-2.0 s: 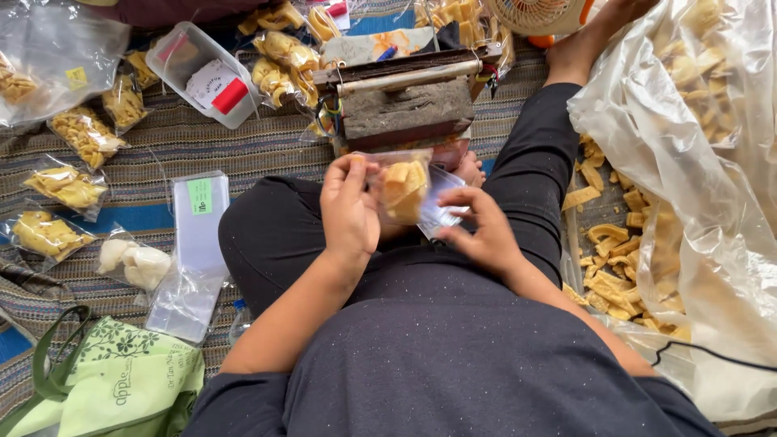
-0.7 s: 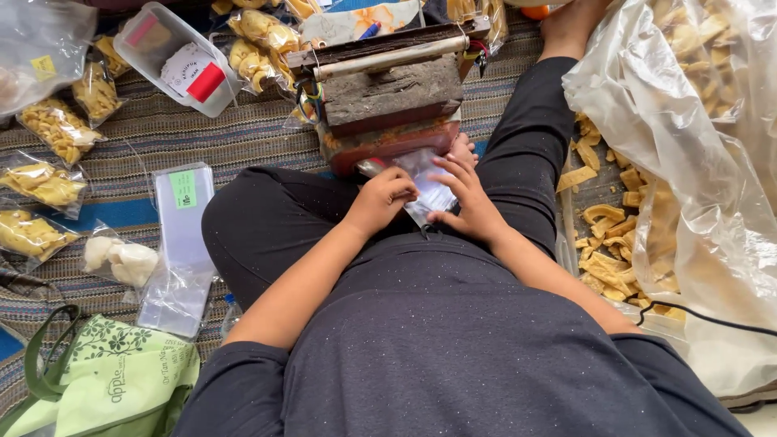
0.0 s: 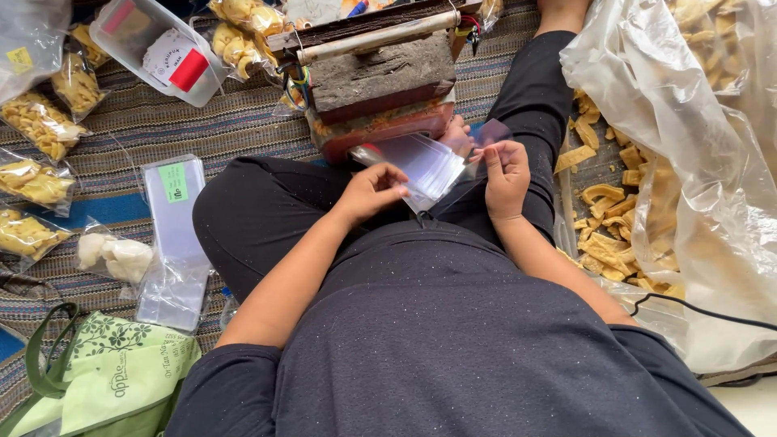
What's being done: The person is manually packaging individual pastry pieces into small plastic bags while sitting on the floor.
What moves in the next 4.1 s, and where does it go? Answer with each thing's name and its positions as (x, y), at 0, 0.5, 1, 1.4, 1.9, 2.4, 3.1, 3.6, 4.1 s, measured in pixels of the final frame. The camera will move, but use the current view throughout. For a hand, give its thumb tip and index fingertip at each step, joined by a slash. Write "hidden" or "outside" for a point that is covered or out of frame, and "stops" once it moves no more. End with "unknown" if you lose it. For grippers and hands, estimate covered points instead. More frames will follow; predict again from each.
small clear plastic bag: (449, 170) (391, 180) (369, 174) (385, 172) (426, 160) (464, 165) (446, 164) (431, 175) (433, 182)
handful of yellow pastry sticks: hidden hidden (596, 241) (626, 176) (598, 166) (569, 167) (448, 157) hidden hidden
left hand: (407, 192)/(406, 178) (383, 168)/(380, 157) (374, 183)/(373, 168) (398, 184)/(405, 158) (433, 190)/(455, 169) (452, 189)/(481, 153) (435, 181)/(442, 133) (417, 190)/(442, 158) (433, 200)/(452, 164)
right hand: (489, 146)/(488, 148) (555, 154)/(552, 146) (591, 248)/(605, 236) (622, 175)/(631, 166) (623, 161)/(615, 143) (579, 172)/(604, 153) (465, 164)/(444, 146) (575, 175)/(571, 170) (488, 190)/(487, 184)

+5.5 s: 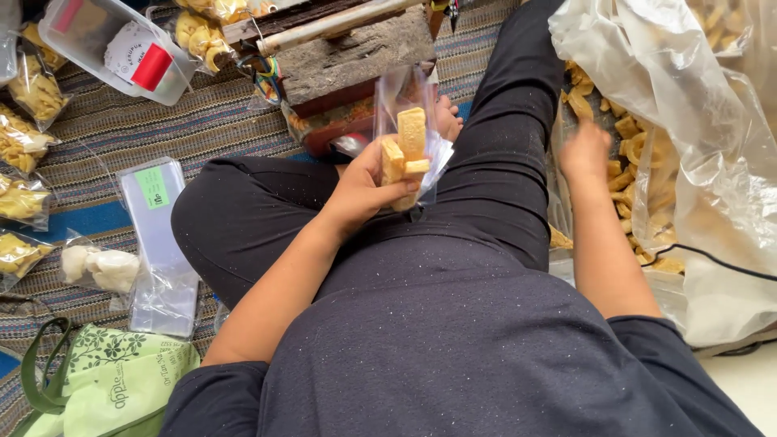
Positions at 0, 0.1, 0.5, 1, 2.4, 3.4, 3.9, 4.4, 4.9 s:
small clear plastic bag: (404, 140) (401, 140) (433, 152) (433, 176) (434, 216) (398, 163) (375, 133) (364, 97) (364, 94)
handful of yellow pastry sticks: (398, 170) (396, 173) (416, 174) (418, 188) (420, 224) (394, 170) (379, 160) (370, 121) (369, 117)
long yellow pastry strip: (412, 131) (406, 129) (435, 152) hidden hidden hidden hidden hidden hidden
short yellow pastry piece: hidden hidden (574, 111) (435, 173) (427, 211) (397, 163) (374, 117) (358, 83) (359, 79)
left hand: (421, 188)/(411, 139) (419, 190)/(409, 136) (435, 205)/(425, 143) (437, 216)/(433, 160) (382, 206)/(382, 206) (371, 151)/(371, 158) (341, 88)/(349, 99) (314, 56)/(317, 62) (315, 53)/(316, 59)
right hand: (572, 139)/(578, 131) (587, 153)/(597, 131) (578, 112)/(598, 102) (514, 202)/(432, 151) (511, 193)/(517, 197) (438, 144)/(446, 143) (406, 80)/(407, 85) (390, 36)/(391, 39) (388, 31)/(391, 35)

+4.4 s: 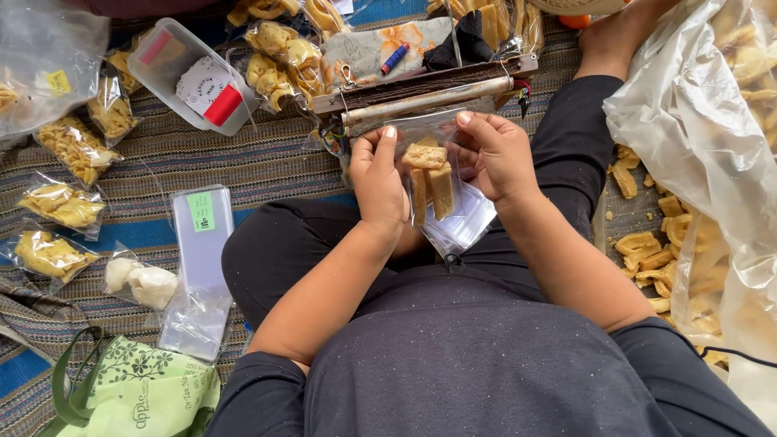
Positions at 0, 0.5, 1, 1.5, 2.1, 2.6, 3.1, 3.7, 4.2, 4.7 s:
small clear plastic bag: (429, 170) (428, 167) (429, 164) (430, 162) (433, 228) (401, 259) (414, 248) hidden hidden hidden
small clear plastic bag: hidden hidden hidden hidden hidden hidden hidden hidden (446, 230) (456, 205)
handful of yellow pastry sticks: (431, 192) (431, 188) (432, 185) (433, 183) (432, 234) (400, 263) (427, 267) hidden hidden hidden
short yellow pastry piece: (425, 157) (426, 152) (426, 150) (426, 148) (433, 228) (402, 253) (404, 227) hidden hidden hidden
left hand: (388, 130)/(390, 135) (390, 127)/(389, 131) (390, 124)/(389, 129) (390, 124)/(388, 128) (422, 220)/(422, 220) (374, 230)/(372, 234) (414, 239)/(405, 198) (426, 229)/(436, 225) (443, 238)/(441, 236) (414, 216)/(409, 204)
right hand: (461, 117)/(461, 119) (460, 112)/(461, 115) (460, 110)/(463, 110) (461, 109)/(463, 109) (470, 224)/(487, 189) (490, 237)/(496, 235) (444, 284)/(436, 248) (512, 211)/(522, 188) (448, 243)/(452, 239) (518, 196)/(508, 193)

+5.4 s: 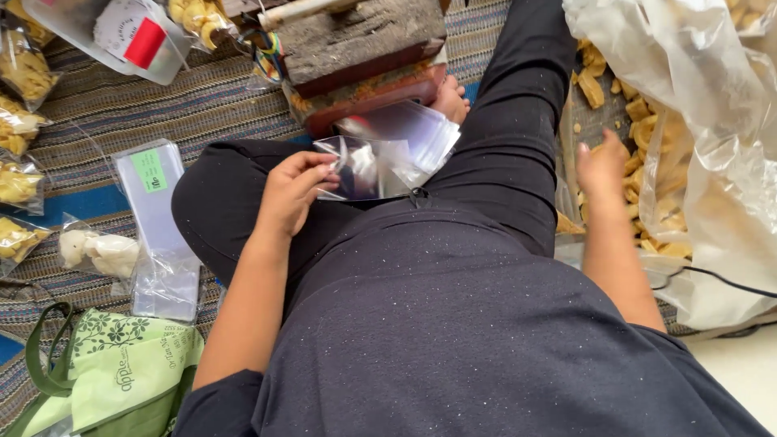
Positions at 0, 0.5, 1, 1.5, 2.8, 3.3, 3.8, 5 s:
small clear plastic bag: (354, 168) (334, 164) (338, 158) (378, 162) (433, 155) (426, 153) (455, 148) (429, 131)
pair of curved yellow pastry pieces: hidden hidden (580, 195) (605, 136) (453, 164) (427, 153) (449, 154) (431, 150)
left hand: (329, 166)/(331, 157) (326, 177)/(323, 159) (341, 186)/(332, 148) (380, 182)/(395, 156) (418, 180)/(434, 132) (414, 174)/(431, 133) (390, 152)/(391, 113) (442, 164)/(433, 118)
right hand: (578, 149)/(604, 132) (602, 158)/(653, 124) (565, 209)/(580, 188) (599, 134)/(617, 125) (448, 160)/(447, 155) (438, 171)/(438, 155) (466, 157)/(469, 157) (607, 171)/(612, 154)

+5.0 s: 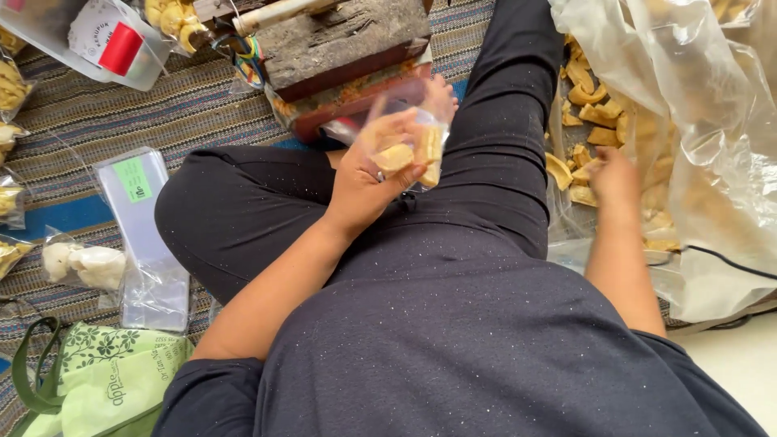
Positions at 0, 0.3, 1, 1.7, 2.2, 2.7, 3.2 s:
small clear plastic bag: (409, 136) (395, 136) (434, 167) (415, 178) (419, 192) (407, 176) (404, 183)
pair of curved yellow pastry pieces: (412, 155) (407, 160) (424, 180) (398, 175) (401, 193) stops
long curved yellow pastry piece: hidden hidden (517, 106) (428, 192) (420, 197) (408, 192) (408, 191)
left hand: (423, 169)/(413, 122) (410, 163)/(402, 115) (439, 207)/(428, 137) (410, 179)/(418, 152) (419, 225)/(420, 164) (424, 217)/(409, 155) (375, 178)/(368, 164)
right hand: (594, 166)/(599, 149) (609, 174)/(601, 150) (590, 53)/(614, 44) (479, 125)/(473, 145) (436, 231)/(451, 195) (452, 173)/(462, 138) (451, 175)/(466, 166)

